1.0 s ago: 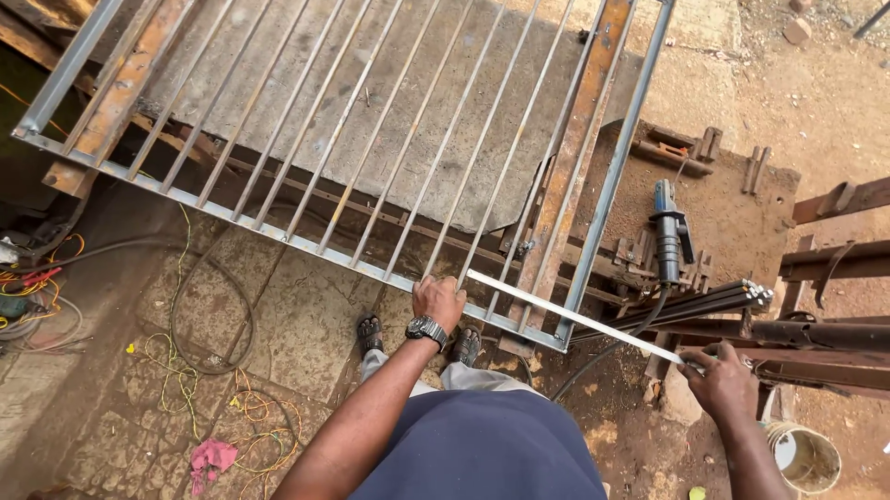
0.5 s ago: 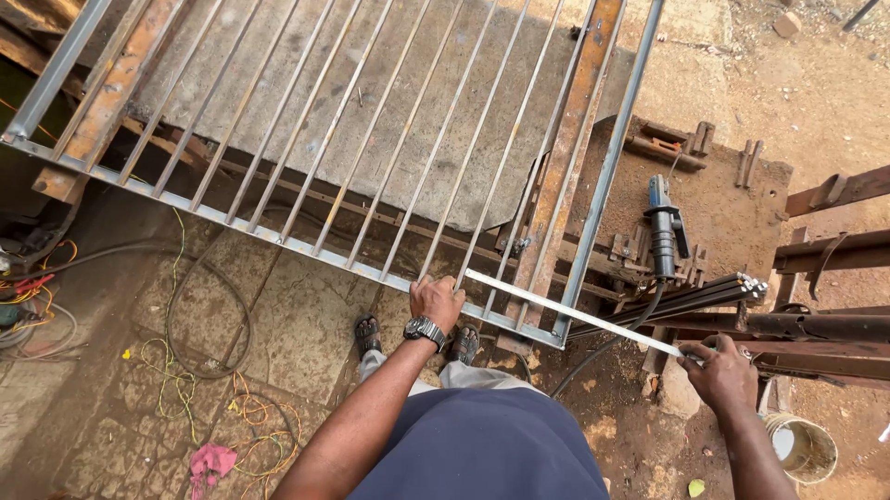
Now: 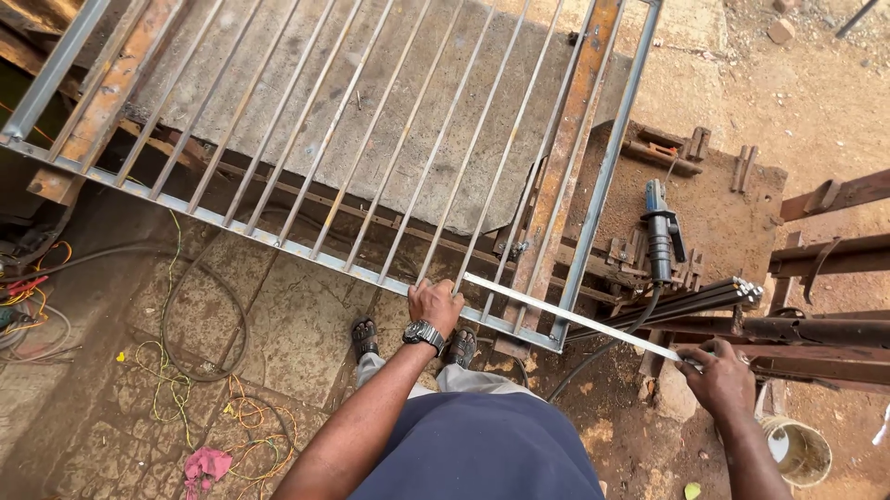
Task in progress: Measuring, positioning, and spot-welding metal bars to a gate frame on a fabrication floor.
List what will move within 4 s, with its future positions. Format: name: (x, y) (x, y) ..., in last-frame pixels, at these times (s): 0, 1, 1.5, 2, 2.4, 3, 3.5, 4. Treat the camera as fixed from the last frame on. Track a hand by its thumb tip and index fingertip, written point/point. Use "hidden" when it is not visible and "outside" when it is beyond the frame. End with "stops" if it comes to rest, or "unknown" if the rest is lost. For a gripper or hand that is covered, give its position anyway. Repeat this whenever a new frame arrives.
white tape measure: (697, 362) (655, 335) (674, 343) (734, 384) (724, 384) stops
left hand: (461, 296)/(451, 288) (455, 295)/(447, 292) (457, 297)/(449, 292) (519, 330)/(508, 320) (515, 324)/(506, 322) (520, 333)/(505, 329) stops
right hand: (676, 368)/(682, 358) (642, 345)/(647, 331) (657, 351)/(667, 339) (712, 386)/(720, 375) (705, 388)/(711, 378) stops

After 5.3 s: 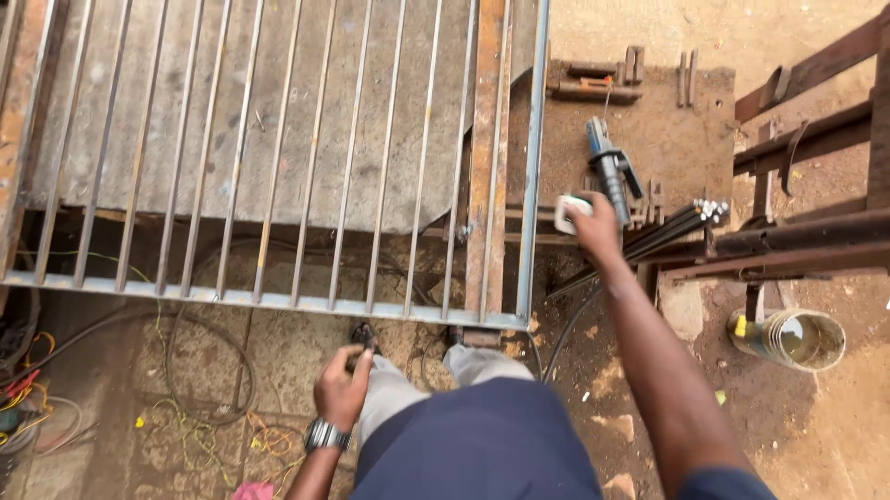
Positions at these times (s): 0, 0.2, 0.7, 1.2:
white tape measure: (572, 212) (552, 182) (548, 156) (548, 156)
blue and black welding electrode holder: (609, 169) (609, 169) (606, 161) (666, 274)
left hand: (368, 355)/(360, 350) (364, 374)/(355, 369) (341, 391)/(333, 386) (373, 332)/(369, 320)
right hand: (569, 208)/(577, 196) (551, 180)/(562, 168) (608, 199)/(627, 175) (672, 326)/(703, 288)

